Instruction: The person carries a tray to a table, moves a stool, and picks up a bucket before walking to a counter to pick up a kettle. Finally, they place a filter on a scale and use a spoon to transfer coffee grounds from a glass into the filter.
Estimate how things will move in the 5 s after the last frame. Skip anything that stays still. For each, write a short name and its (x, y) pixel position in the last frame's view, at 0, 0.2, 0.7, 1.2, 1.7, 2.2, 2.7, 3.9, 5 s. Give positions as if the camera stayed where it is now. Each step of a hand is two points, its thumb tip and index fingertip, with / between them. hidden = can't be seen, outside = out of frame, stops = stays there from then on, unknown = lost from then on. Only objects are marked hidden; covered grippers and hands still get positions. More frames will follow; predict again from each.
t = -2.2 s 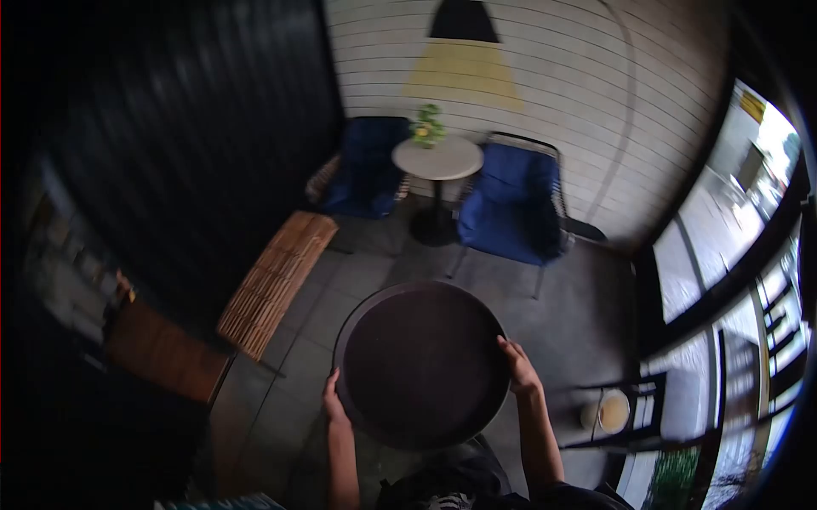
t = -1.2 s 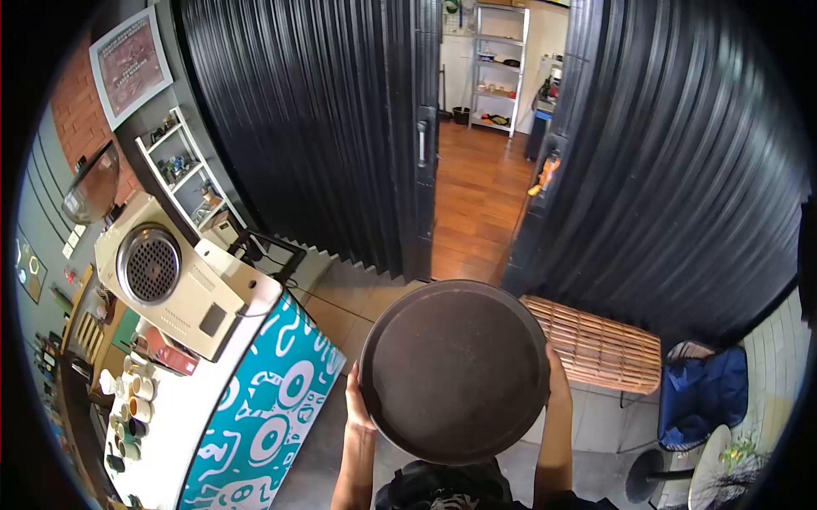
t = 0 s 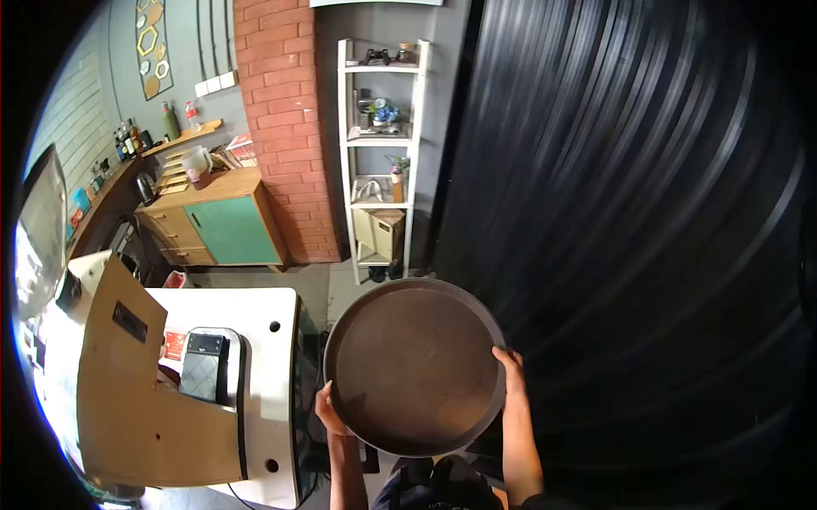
round dark brown tray: (415, 367) (392, 319) (334, 239) (272, 219) (225, 200) (228, 196) (234, 190) (233, 181) (233, 181)
left hand: (321, 386)/(341, 376) (313, 348)/(329, 336) (279, 269)/(286, 261) (236, 243)/(237, 248) (197, 214)/(201, 218) (200, 207)/(206, 209) (216, 204)/(217, 220) (177, 179)/(175, 181) (166, 201)/(168, 204)
right hand: (494, 347)/(492, 347) (459, 292)/(456, 292) (377, 209)/(371, 217) (292, 184)/(293, 196) (255, 188)/(253, 190) (249, 193)/(261, 186) (248, 180)/(258, 170) (195, 157)/(202, 155) (160, 162)/(161, 157)

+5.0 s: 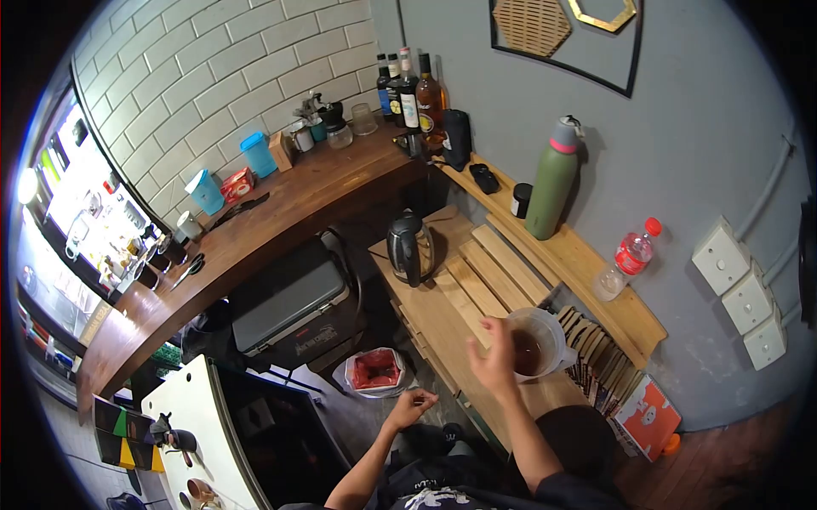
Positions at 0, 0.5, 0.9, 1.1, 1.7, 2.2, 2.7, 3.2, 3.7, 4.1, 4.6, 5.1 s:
left hand: (435, 398)/(435, 401) (386, 349)/(395, 353) (359, 326)/(368, 327) (368, 304)/(375, 302) (405, 270)/(387, 237) (406, 270)/(384, 236) (362, 272)/(361, 267) (293, 308)/(302, 317) (230, 427)/(239, 427) (221, 488)/(222, 484) (202, 478)/(206, 474) (187, 449)/(194, 442)
right hand: (472, 338)/(483, 321) (397, 260)/(416, 250) (415, 261)/(424, 249) (417, 261)/(421, 250) (420, 264)/(432, 249) (418, 263)/(427, 248) (423, 264)/(435, 254) (317, 260)/(322, 246) (232, 405)/(230, 396) (209, 458)/(216, 459) (191, 451)/(198, 455) (171, 433)/(165, 427)

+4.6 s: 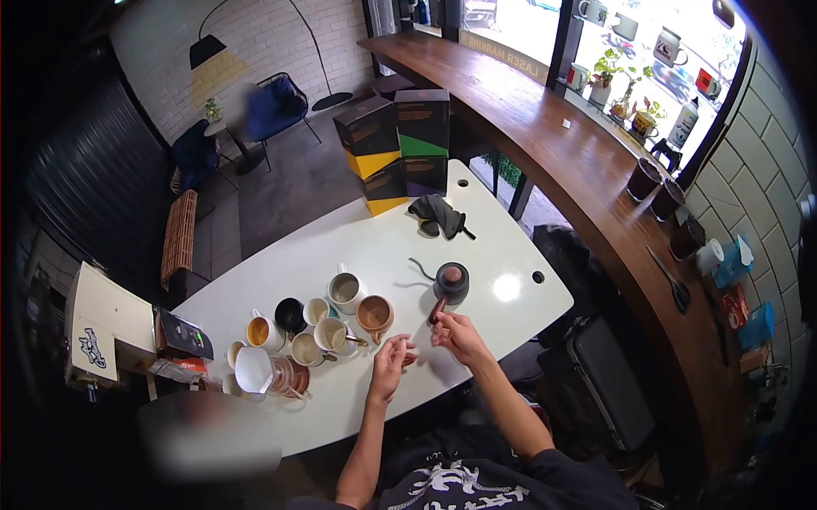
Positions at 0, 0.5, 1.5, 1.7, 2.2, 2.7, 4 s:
kettle lid with wooden knob: (452, 274) (454, 279) (494, 281) (476, 281) (465, 285) (459, 278) (456, 281)
left hand: (403, 343)/(410, 339) (439, 303)/(452, 309) (454, 312)/(465, 318) (455, 313)/(466, 318) (454, 309)/(465, 314) (451, 303)/(461, 311) (268, 444)/(275, 438)
right hand: (440, 313)/(436, 322) (464, 289)/(468, 271) (503, 269)/(495, 271) (488, 269)/(477, 275) (466, 292)/(469, 273) (459, 286)/(460, 268) (269, 391)/(268, 342)

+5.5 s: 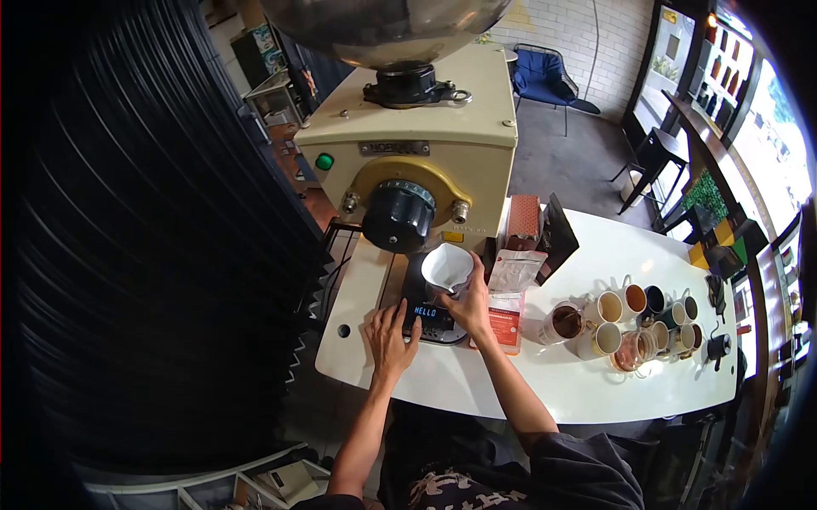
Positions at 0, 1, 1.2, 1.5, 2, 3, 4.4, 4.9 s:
dripper with white paper filter: (448, 269) (442, 268) (442, 268) (440, 267) (441, 273) (504, 354) (582, 389) (582, 389)
black digital scale: (428, 303) (428, 304) (427, 304) (429, 303) (423, 309) (477, 372) (551, 402) (550, 401)
left hand: (417, 324)/(403, 300) (407, 280)/(404, 277) (411, 280)/(409, 283) (410, 274)/(411, 277) (418, 276)/(423, 280) (479, 349)/(467, 331) (552, 384)/(554, 362) (550, 378)/(558, 358)
right hand: (437, 293)/(473, 252) (453, 307)/(466, 287) (453, 308)/(467, 287) (459, 303)/(466, 286) (456, 308)/(464, 297) (500, 394)/(525, 371) (557, 421)/(587, 413) (552, 418)/(579, 410)

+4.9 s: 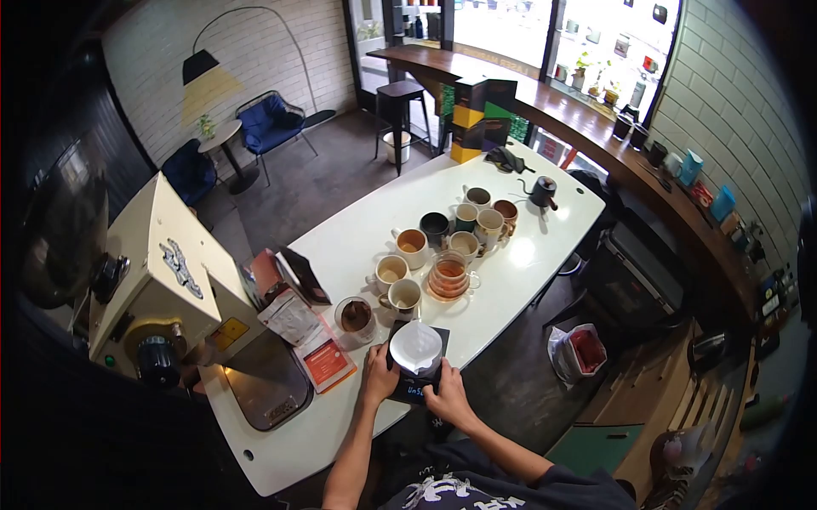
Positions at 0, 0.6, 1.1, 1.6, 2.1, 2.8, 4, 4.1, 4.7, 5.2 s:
metal spoon: hidden (416, 294) (349, 311) (355, 309) (354, 315) (361, 307) (370, 306) (371, 306) (374, 304) (377, 305)
left hand: (398, 360)/(390, 341) (365, 348)/(326, 326) (378, 326)/(348, 302) stops
right hand: (427, 386)/(447, 358) (428, 305)/(420, 296) (351, 311)/(347, 307) (360, 309)/(362, 303) (362, 319)/(359, 311) (373, 322)/(365, 309) (383, 294)/(380, 298) (383, 292)/(381, 297) (388, 291)/(384, 296) (392, 287)/(388, 297)

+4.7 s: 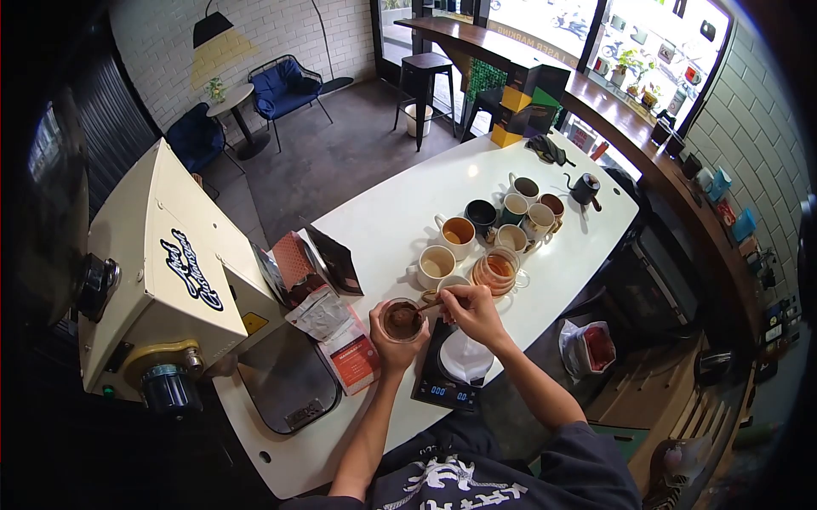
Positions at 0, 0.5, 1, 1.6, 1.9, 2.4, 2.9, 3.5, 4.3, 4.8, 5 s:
metal spoon: (426, 306) (429, 307) (433, 305) (447, 305) (497, 321) (495, 345) (498, 338) (433, 316) (417, 323) (432, 312) (430, 313)
right hand: (445, 292)/(437, 296) (449, 287)/(441, 298) (452, 287)/(443, 295) (486, 286)/(473, 295) (538, 304)/(525, 311) (521, 341)/(512, 339) (528, 342)/(520, 336) (454, 310)/(448, 305) (428, 319)/(427, 319) (454, 298)/(444, 303) (453, 300)/(444, 303)

